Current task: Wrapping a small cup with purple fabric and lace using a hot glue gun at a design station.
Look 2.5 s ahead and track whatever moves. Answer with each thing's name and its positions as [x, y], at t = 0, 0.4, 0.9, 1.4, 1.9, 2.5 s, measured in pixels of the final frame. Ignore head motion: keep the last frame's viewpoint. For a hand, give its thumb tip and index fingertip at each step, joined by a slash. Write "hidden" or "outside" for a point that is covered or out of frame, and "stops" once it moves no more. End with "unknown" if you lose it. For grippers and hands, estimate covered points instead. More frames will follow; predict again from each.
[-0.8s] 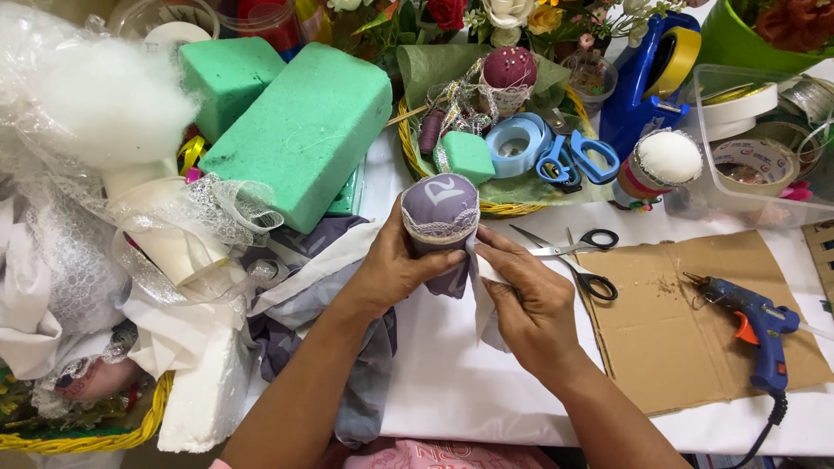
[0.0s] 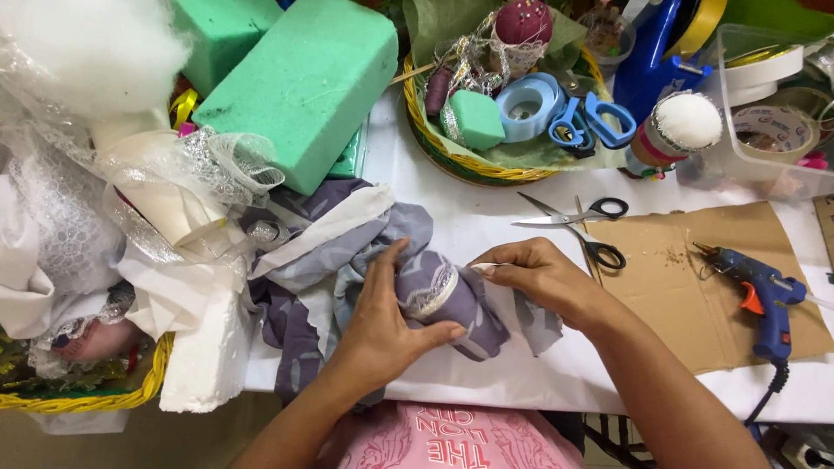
cup wrapped in purple fabric and lace: [450, 304] [463, 344] [472, 341] [469, 340] [469, 328] [467, 335]
left hand: [460, 329]/[409, 242] [454, 354]/[435, 267] [458, 379]/[454, 283] [459, 393]/[448, 292] [449, 371]/[452, 286] [450, 372]/[459, 286]
right hand: [485, 273]/[463, 273] [466, 299]/[453, 310] [469, 275]/[482, 285] [470, 262]/[489, 271] [474, 267]/[492, 276] [475, 250]/[486, 255]

